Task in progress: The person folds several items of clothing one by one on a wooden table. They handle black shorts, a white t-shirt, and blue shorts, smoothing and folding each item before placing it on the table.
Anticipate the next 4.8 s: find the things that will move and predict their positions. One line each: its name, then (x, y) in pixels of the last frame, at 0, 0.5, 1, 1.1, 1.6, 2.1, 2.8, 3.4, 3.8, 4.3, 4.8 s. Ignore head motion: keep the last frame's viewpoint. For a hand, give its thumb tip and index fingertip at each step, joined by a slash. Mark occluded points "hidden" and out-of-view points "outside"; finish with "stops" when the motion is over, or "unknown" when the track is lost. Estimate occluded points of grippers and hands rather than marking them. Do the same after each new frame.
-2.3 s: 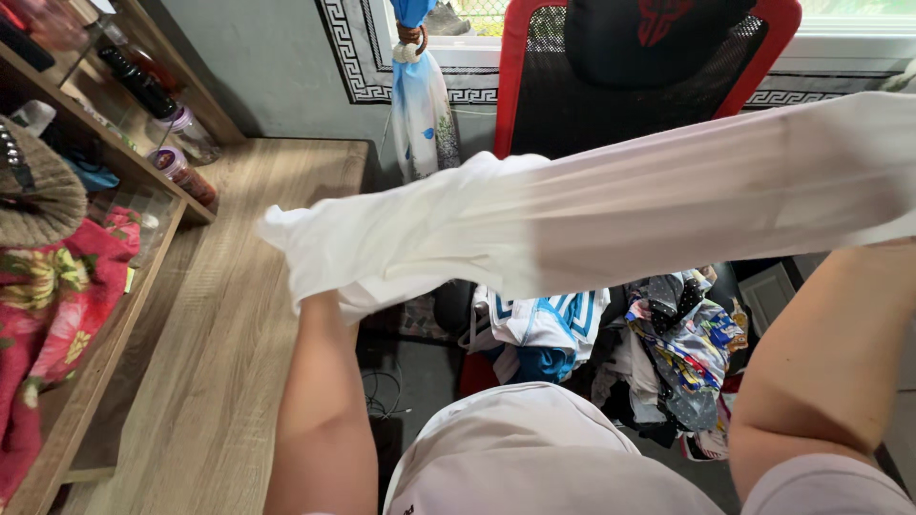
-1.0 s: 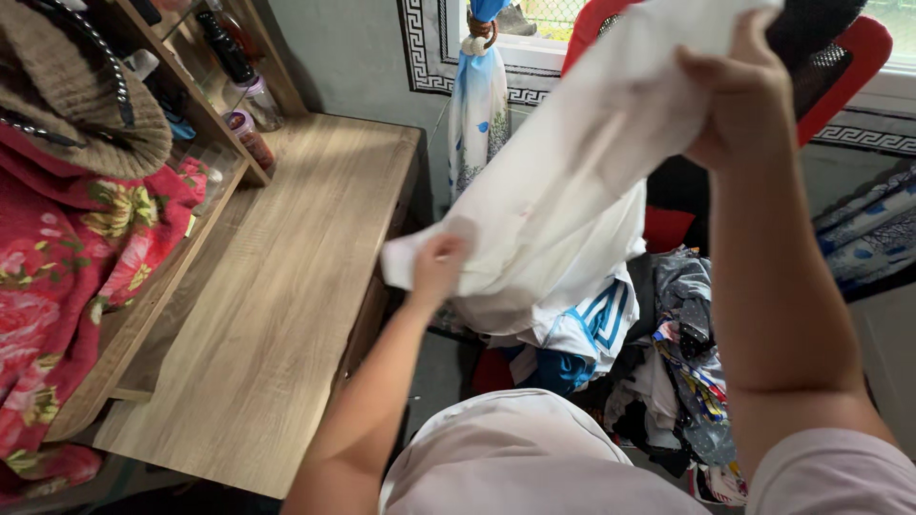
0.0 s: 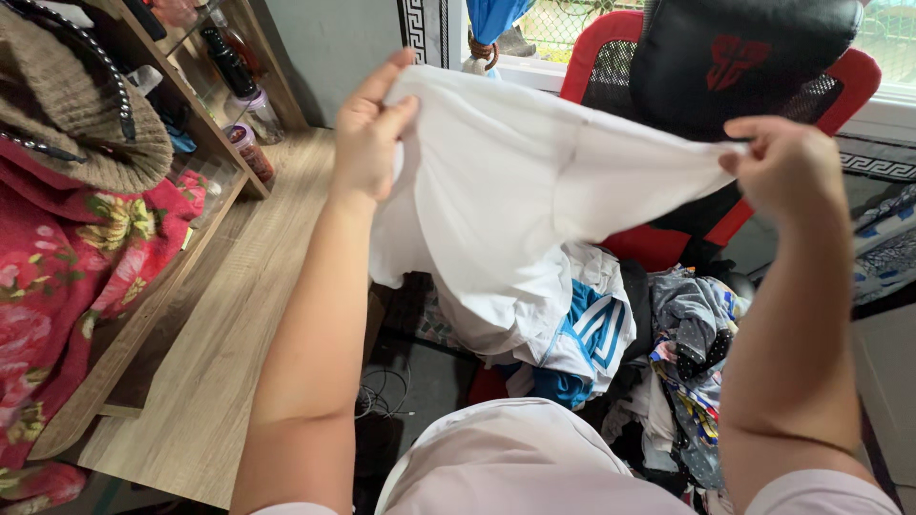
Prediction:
white t-shirt: (501, 193) (523, 248) (436, 280) (440, 266) (380, 217) (333, 262) (344, 257) (395, 279) (391, 266) (384, 261) (334, 255)
left hand: (414, 97)/(411, 47) (477, 202)/(483, 216) (406, 152)/(432, 156) (410, 155)/(425, 134) (270, 142)/(310, 113) (248, 183)/(284, 154) (263, 212)/(297, 181) (278, 249)/(286, 234) (307, 266)/(296, 266) (400, 186)/(376, 158) (301, 174)/(272, 161)
right hand: (711, 149)/(731, 115) (502, 165)/(499, 153) (469, 399)/(430, 387) (480, 383)/(449, 370) (499, 253)/(455, 242) (463, 283)/(425, 329) (445, 265)/(429, 275) (556, 144)/(557, 127) (542, 134)/(537, 125) (316, 111)/(318, 100) (480, 304)/(482, 323)

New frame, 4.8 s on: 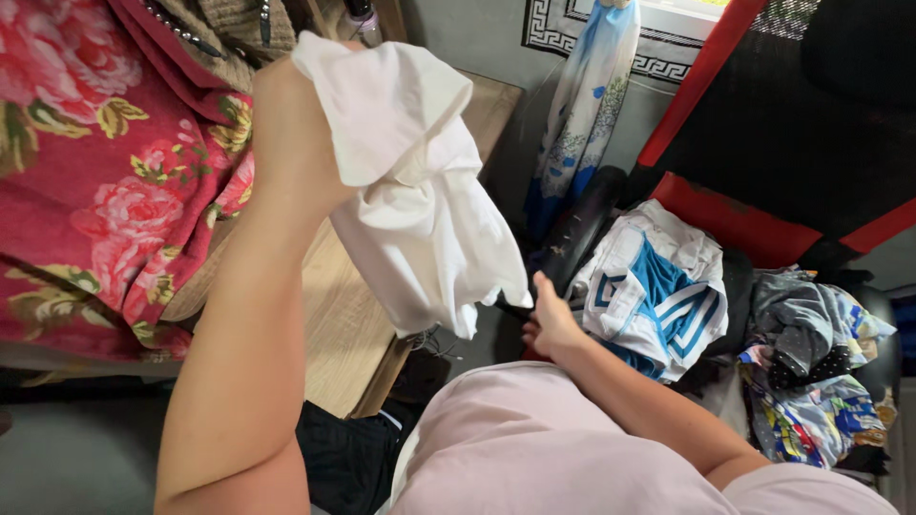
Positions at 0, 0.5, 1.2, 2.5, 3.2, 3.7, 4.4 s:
white t-shirt: (422, 200) (326, 211) (340, 274) (403, 249) (350, 266) (317, 246) (361, 240)
left hand: (406, 107)/(378, 86) (266, 118)/(244, 116) (120, 203)/(118, 210) (206, 290)/(206, 277) (178, 327)/(162, 290) (103, 296)/(92, 259) (283, 335)/(284, 316)
right hand: (536, 275)/(532, 293) (486, 273)/(484, 270) (565, 187)/(550, 202) outside outside outside (468, 83)/(468, 86)

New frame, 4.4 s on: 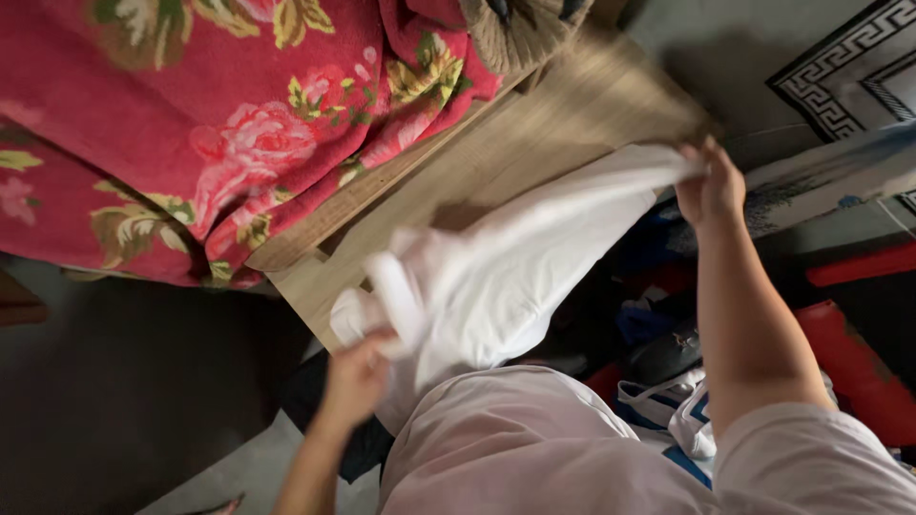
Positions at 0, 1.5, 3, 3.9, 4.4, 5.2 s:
white t-shirt: (501, 272) (515, 245) (507, 233) (503, 250) stops
left hand: (381, 356)/(393, 336) (334, 275)/(339, 277) (436, 313)/(433, 288) (418, 291)/(417, 301) (348, 274)/(337, 275) (336, 278)/(325, 279)
right hand: (713, 146)/(703, 143) (676, 99)/(674, 103) (478, 246)/(475, 230) (503, 247)/(515, 246) (496, 242)/(509, 240) (493, 240)/(510, 234)

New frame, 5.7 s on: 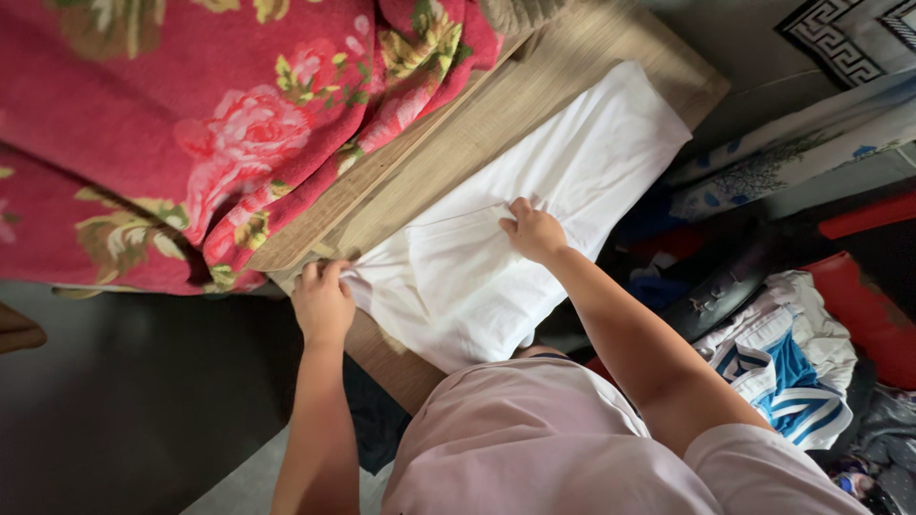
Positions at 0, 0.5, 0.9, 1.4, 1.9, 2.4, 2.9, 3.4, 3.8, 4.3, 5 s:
white t-shirt: (515, 222) (527, 217) (518, 210) (524, 185) (519, 202) (530, 201) (528, 198) (515, 192) (495, 182) (505, 200) (511, 184)
left hand: (341, 284)/(346, 266) (387, 259)/(369, 244) (369, 246)/(365, 236) (458, 238)/(440, 203) (524, 358)/(530, 349) (517, 377)/(515, 369) (533, 353)/(536, 345) (417, 255)/(429, 247) (431, 301)/(409, 301) (408, 278)/(360, 271) (492, 248)/(468, 204)
right hand: (502, 219)/(514, 211) (646, 97)/(662, 93) (622, 83)/(636, 78) (560, 118)/(570, 85) (637, 211)/(613, 224) (678, 208)/(662, 202) (710, 163)/(694, 153) (663, 79)/(663, 64) (629, 111)/(644, 97) (637, 118)/(647, 104) (630, 91)/(636, 84)

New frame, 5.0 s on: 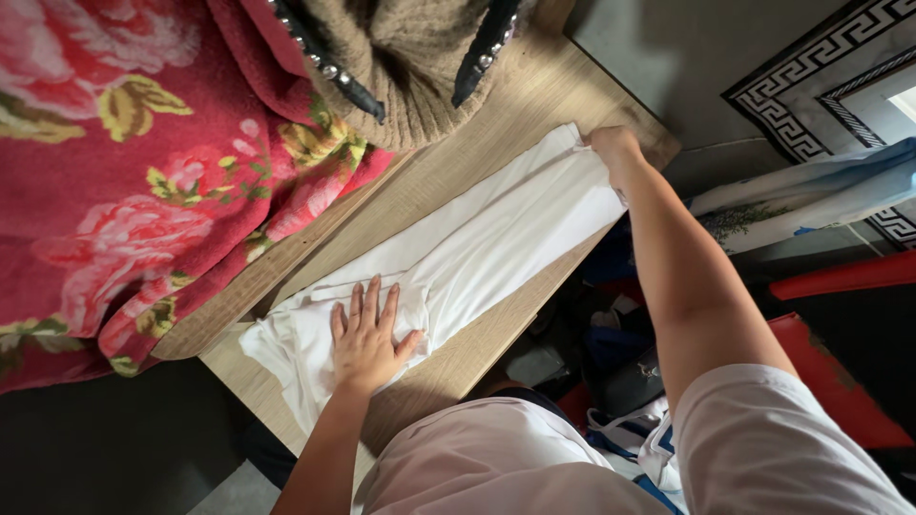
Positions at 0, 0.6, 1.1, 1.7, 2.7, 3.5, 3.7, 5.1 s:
white t-shirt: (451, 257) (451, 267) (454, 273) (451, 276) (445, 278) (433, 302) (433, 296) (451, 274)
left hand: (419, 335)/(394, 287) (416, 337)/(389, 287) (337, 342)/(314, 324) (325, 356)/(321, 353) (323, 372)/(318, 346) (320, 420)/(275, 379) (348, 423)/(316, 381) (451, 325)/(427, 281)
right hand: (584, 159)/(593, 149) (574, 153)/(581, 143) (589, 176)/(594, 171) (610, 201)/(624, 201) (408, 333)/(409, 311) (396, 374)/(387, 330) (383, 383)/(374, 335) (502, 253)/(499, 219)

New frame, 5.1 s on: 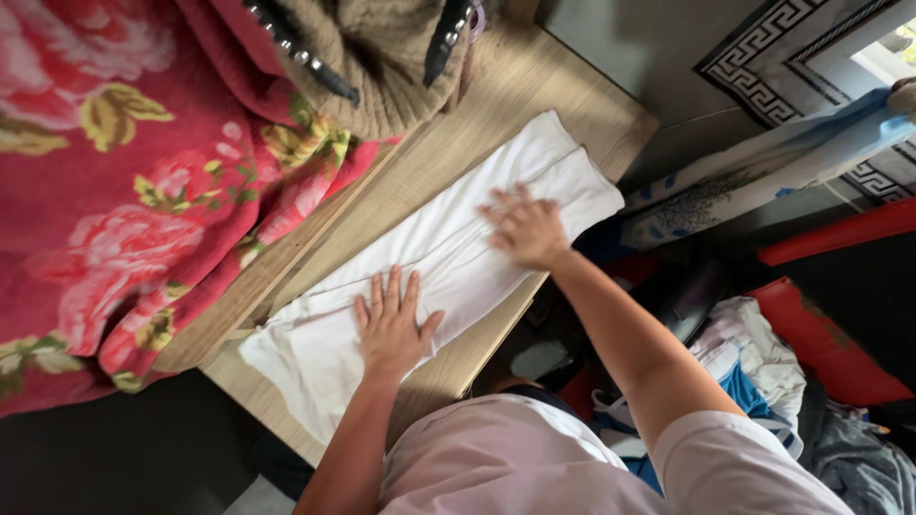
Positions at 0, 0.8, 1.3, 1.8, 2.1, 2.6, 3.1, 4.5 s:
white t-shirt: (437, 265) (461, 248) (444, 275) (409, 304) (409, 303) (412, 298) (412, 299) (424, 321)
left hand: (441, 315)/(413, 274) (463, 300)/(436, 255) (386, 320)/(393, 285) (346, 348)/(334, 317) (430, 323)/(411, 282) (377, 331)/(314, 323) (368, 296)/(316, 266) (418, 350)/(383, 309)
right hand: (486, 239)/(480, 206) (604, 150)/(634, 141) (515, 238)/(514, 225) (419, 317)/(411, 292) (426, 288)/(414, 265) (486, 239)/(506, 208) (421, 238)/(434, 204) (435, 328)/(426, 291)

